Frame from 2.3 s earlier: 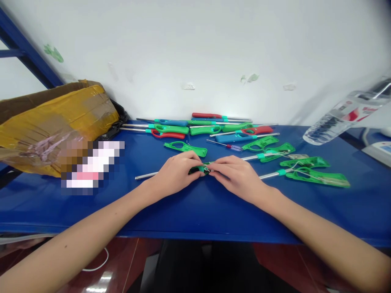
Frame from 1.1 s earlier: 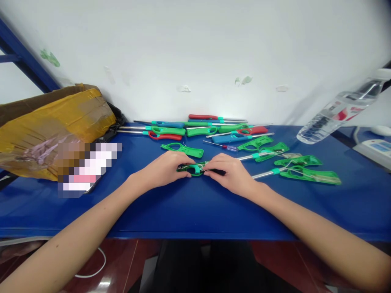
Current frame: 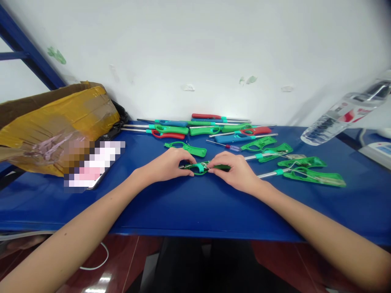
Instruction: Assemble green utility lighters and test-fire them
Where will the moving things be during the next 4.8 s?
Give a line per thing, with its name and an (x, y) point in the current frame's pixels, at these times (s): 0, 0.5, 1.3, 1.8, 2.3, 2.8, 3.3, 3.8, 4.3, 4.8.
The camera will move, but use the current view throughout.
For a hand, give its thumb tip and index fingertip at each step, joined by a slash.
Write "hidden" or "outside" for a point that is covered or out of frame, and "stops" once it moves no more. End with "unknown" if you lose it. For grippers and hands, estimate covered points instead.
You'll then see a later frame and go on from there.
left hand: (194, 175)/(197, 167) (195, 173)/(193, 167) (192, 163)/(189, 166) (192, 162)/(189, 166) (193, 175)/(199, 163) (195, 175)/(203, 165) (196, 176)/(203, 163) (200, 169)/(204, 165) stops

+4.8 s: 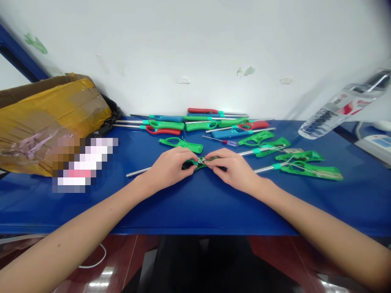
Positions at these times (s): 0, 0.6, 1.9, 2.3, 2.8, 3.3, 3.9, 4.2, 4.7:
left hand: (194, 166)/(198, 163) (192, 172)/(200, 166) (191, 170)/(195, 160) (194, 172)/(199, 165) (194, 174)/(199, 167) (194, 174)/(197, 167) (202, 170)/(203, 166) stops
right hand: (210, 165)/(203, 168) (210, 168)/(204, 168) (205, 167)/(198, 162) (203, 170)/(194, 167) (202, 171)/(195, 168) (208, 171)/(195, 167) (209, 173)/(209, 168) (214, 167)/(208, 168) (212, 166)/(208, 168)

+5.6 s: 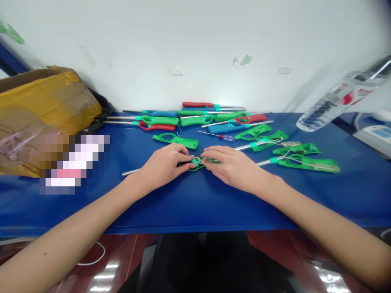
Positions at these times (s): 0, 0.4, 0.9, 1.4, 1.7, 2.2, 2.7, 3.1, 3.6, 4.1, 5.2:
left hand: (194, 166)/(195, 161) (192, 166)/(195, 159) (193, 170)/(191, 162) (195, 167)/(194, 162) (193, 165)/(195, 163) (184, 173)/(190, 159) (183, 166)/(188, 165) (183, 162)/(189, 164) (184, 165)/(190, 164) (188, 169)/(188, 165) (190, 168)/(196, 162)
right hand: (208, 167)/(202, 166) (210, 164)/(204, 162) (207, 165)/(204, 166) (204, 163)/(200, 160) (204, 165)/(200, 161) (206, 161)/(200, 161) (206, 162)/(198, 157) (206, 163)/(198, 163) (204, 167)/(199, 166) (204, 168)/(200, 163) (204, 167)/(197, 163)

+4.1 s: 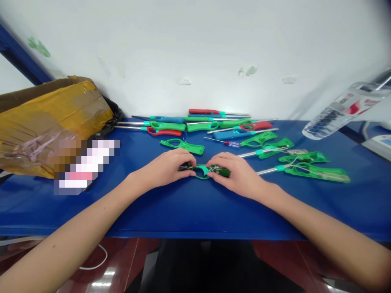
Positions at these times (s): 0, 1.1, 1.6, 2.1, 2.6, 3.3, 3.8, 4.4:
left hand: (195, 173)/(194, 169) (197, 173)/(202, 167) (196, 174)/(200, 168) (200, 177)/(207, 167) (199, 176)/(208, 164) (198, 175)/(205, 164) (197, 175)/(203, 167) (188, 165)/(195, 164)
right hand: (211, 173)/(206, 169) (210, 173)/(203, 168) (213, 176)/(205, 169) (212, 175)/(206, 168) (217, 174)/(211, 164) (216, 174)/(214, 165) (217, 171)/(210, 167) (216, 170)/(205, 159)

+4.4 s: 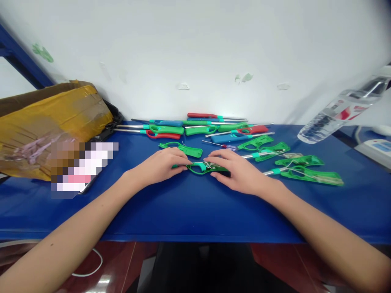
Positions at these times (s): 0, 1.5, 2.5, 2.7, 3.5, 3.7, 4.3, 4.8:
left hand: (186, 168)/(193, 167) (182, 166)/(183, 167) (183, 167)/(187, 166) (185, 167)/(188, 166) (183, 164)/(186, 164) (183, 165)/(187, 166) stops
right hand: (213, 173)/(202, 162) (208, 174)/(195, 166) stops

